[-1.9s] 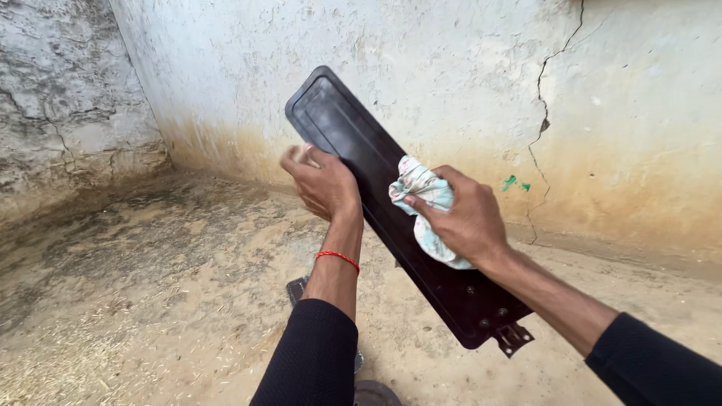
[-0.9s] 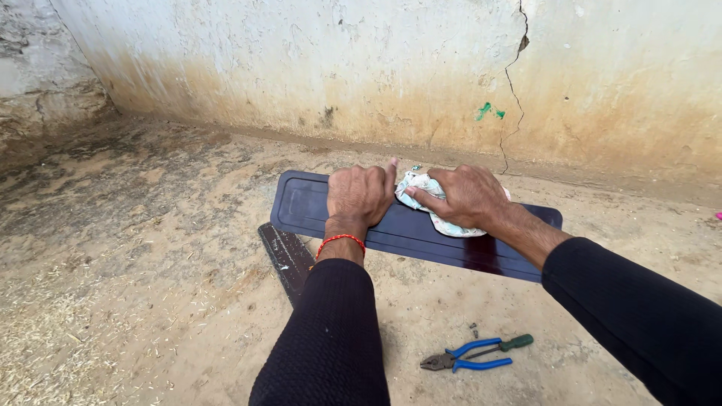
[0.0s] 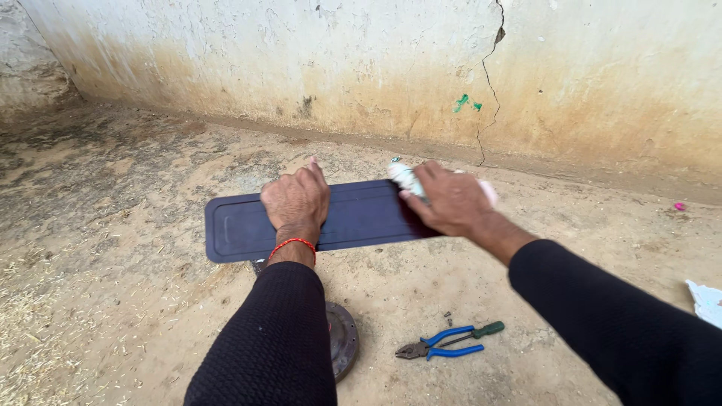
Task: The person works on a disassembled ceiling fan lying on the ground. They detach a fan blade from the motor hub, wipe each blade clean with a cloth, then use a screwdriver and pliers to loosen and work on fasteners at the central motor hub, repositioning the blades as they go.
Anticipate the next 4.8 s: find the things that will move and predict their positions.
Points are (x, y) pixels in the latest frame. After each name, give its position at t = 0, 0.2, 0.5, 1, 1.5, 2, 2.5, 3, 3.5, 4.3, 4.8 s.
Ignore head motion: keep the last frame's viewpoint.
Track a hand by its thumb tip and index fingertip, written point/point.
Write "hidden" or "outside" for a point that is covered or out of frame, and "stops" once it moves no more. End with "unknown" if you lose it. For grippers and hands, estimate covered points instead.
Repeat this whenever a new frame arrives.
dark glossy fan blade: (338, 217) (328, 215) (333, 209) (329, 206) (339, 218) (344, 216) (376, 220) (371, 205) (371, 207) (366, 200) (373, 194)
pastel floral cloth: (415, 183) (396, 197) (394, 189) (426, 185) (397, 202) (399, 194) (431, 192) (392, 202) (426, 194) (393, 188) (400, 182)
left hand: (314, 163)/(307, 200) (297, 162)/(293, 199) (302, 158)/(297, 196) (290, 160)/(293, 199) (326, 184)/(304, 205) (335, 187)/(309, 210) (398, 247)/(363, 223) (387, 229)/(358, 196) (393, 235)/(359, 200) (384, 226)/(357, 172) (390, 220)/(366, 160)
right hand: (405, 197)/(420, 174) (366, 222)/(364, 196) (369, 205)/(356, 179) (423, 182)/(421, 158) (385, 220)/(370, 198) (403, 233)/(392, 181) (440, 205)/(437, 206) (414, 222)/(387, 201) (447, 212)/(424, 186) (421, 215)/(389, 179) (422, 211)/(393, 168)

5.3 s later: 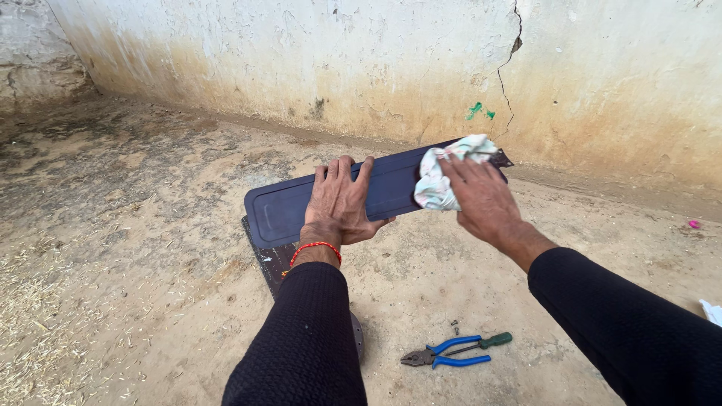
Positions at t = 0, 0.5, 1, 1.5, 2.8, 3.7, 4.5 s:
dark glossy fan blade: (378, 192) (371, 193) (380, 198) (381, 188) (372, 189) (358, 202) (229, 242)
pastel floral cloth: (446, 175) (396, 187) (427, 194) (448, 175) (416, 174) (458, 198) (415, 197)
left hand: (391, 225)/(368, 158) (368, 227)/(364, 162) (388, 229)/(371, 164) (381, 220)/(368, 156) (369, 222)/(362, 156) (353, 252)/(338, 166) (381, 188)/(335, 192)
right hand: (469, 198)/(442, 154) (421, 223)/(389, 178) (454, 233)/(419, 181) (460, 207)/(452, 161) (420, 213)/(423, 155) (457, 209)/(474, 197) (428, 214)/(434, 191)

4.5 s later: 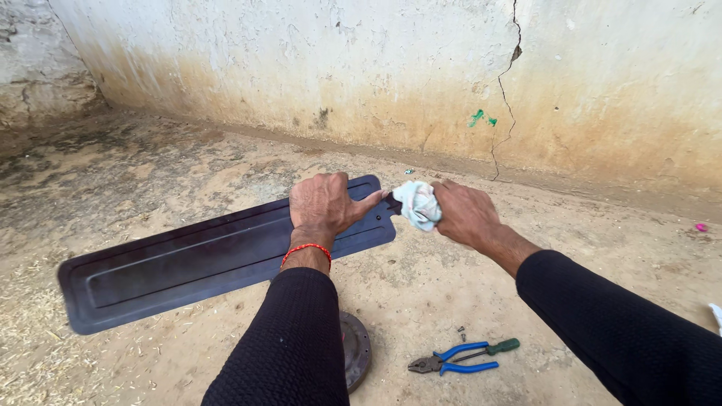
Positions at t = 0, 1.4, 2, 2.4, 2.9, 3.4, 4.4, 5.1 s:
dark glossy fan blade: (237, 250) (258, 219) (274, 249) (343, 194) (335, 212) (320, 217) (274, 219) (342, 213)
pastel floral cloth: (419, 204) (446, 248) (433, 204) (415, 199) (369, 172) (351, 180) (392, 138) (471, 161)
left hand: (385, 196)/(340, 200) (401, 205)/(367, 215) (386, 183)/(361, 199) (352, 158)/(350, 190) (359, 119)/(383, 138) (336, 100)/(369, 108) (374, 136)/(356, 150) (374, 178)/(337, 195)
right hand: (432, 221)/(438, 198) (411, 261)/(420, 254) (421, 150)/(412, 186) (413, 164)/(429, 150) (359, 146)/(374, 116) (341, 174)/(343, 152) (387, 146)/(396, 117) (472, 127)/(464, 148)

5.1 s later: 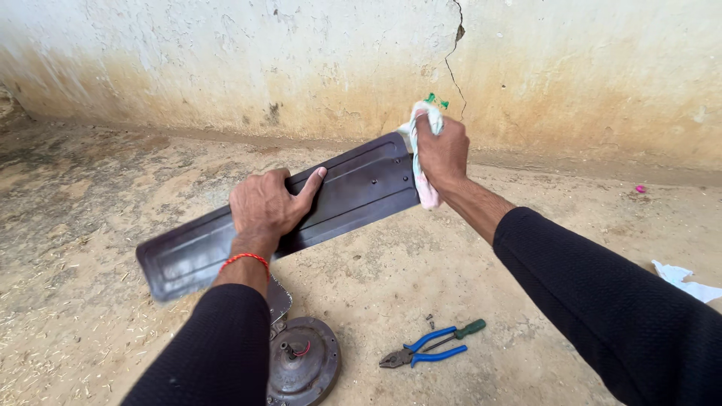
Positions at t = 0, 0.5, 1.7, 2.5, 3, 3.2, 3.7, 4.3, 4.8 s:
dark glossy fan blade: (296, 214) (271, 227) (322, 202) (386, 202) (366, 207) (369, 209) (396, 219) (444, 212) (397, 236)
pastel floral cloth: (423, 147) (344, 170) (396, 175) (379, 182) (422, 177) (426, 178) (376, 208) (401, 190) (375, 187)
left hand: (325, 174)/(289, 196) (321, 164)/(291, 188) (368, 145)/(349, 173) (327, 156)/(320, 188) (306, 158)/(298, 186) (310, 160)/(302, 190) (344, 168)/(330, 190) (365, 144)/(338, 168) (384, 96)/(349, 122)
right hand: (419, 112)/(414, 135) (349, 185)/(345, 153) (381, 155)/(396, 154) (366, 166)/(379, 156) (411, 162)/(423, 155) (417, 158)/(430, 151) (352, 178)/(366, 195) (395, 160)/(400, 183) (363, 132)/(370, 150)

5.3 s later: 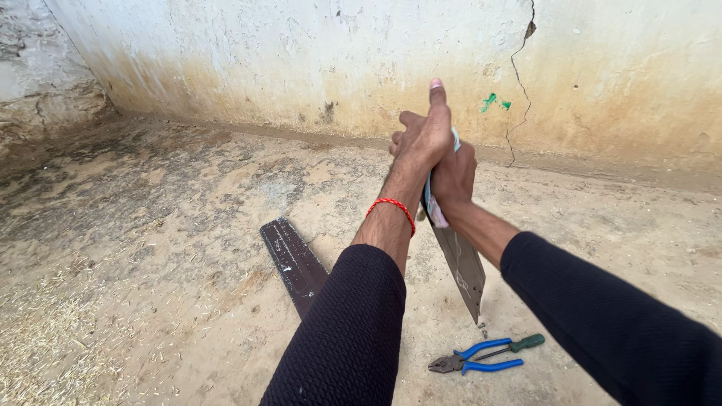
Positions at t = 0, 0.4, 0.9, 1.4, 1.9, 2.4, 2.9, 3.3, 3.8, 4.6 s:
dark glossy fan blade: (451, 239) (453, 241) (456, 216) (429, 180) (459, 193) (388, 160) (336, 124) (286, 137) (298, 156) (401, 107)
pastel floral cloth: (435, 194) (449, 201) (430, 178) (448, 155) (434, 89) (451, 159) (400, 127) (467, 177) (453, 189) (516, 252)
left hand: (437, 85)/(403, 118) (448, 143)/(424, 149) (390, 134)/(392, 141) (414, 88)/(389, 111) (391, 74)/(377, 93) (293, 93)/(294, 112) (337, 107)/(341, 139) (288, 118)/(288, 136) (285, 134)/(302, 163) (403, 152)/(396, 138)
right hand: (442, 125)/(428, 159) (456, 151)/(452, 175) (423, 146)/(421, 164) (417, 156)/(426, 135) (406, 135)/(429, 95) (432, 231)/(456, 149) (373, 192)/(410, 115) (459, 157)/(459, 167) (442, 172)/(440, 183) (446, 289)/(451, 274)

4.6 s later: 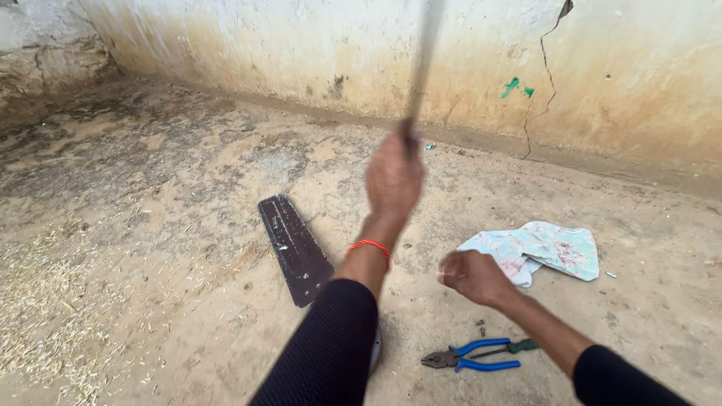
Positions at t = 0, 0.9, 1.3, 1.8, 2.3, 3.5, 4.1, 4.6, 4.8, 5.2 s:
dark glossy fan blade: (417, 85) (482, 274) (481, 280) (479, 292) (454, 302) (457, 311) (495, 317) (496, 319) (501, 321) (504, 322)
blue-handled pliers: (464, 358) (464, 358) (464, 358) (464, 358) (464, 358) (469, 361) (510, 360) stops
green-handled screwdriver: (512, 347) (512, 347) (512, 347) (512, 347) (512, 347) (502, 367) (542, 379) (542, 379) (542, 379) hidden
small metal screw: (482, 330) (482, 330) (482, 330) (482, 330) (482, 330) hidden hidden hidden (380, 318) hidden
left hand: (416, 134)/(409, 119) (484, 298)/(476, 255) (482, 304)/(475, 262) (444, 325)/(450, 281) (379, 336)/(373, 300) (379, 357)/(382, 330) (409, 351)/(415, 324) (387, 358)/(383, 332) (386, 363)/(388, 335) (389, 363)/(391, 334)
right hand: (446, 281)/(453, 266) (528, 300)/(525, 292) (556, 282)/(547, 279) (534, 277)/(525, 282) (503, 323)/(501, 321) (500, 346)/(502, 341) (445, 325)/(445, 314) (405, 319)/(401, 311) (392, 318)/(387, 312) (391, 316)/(386, 313)

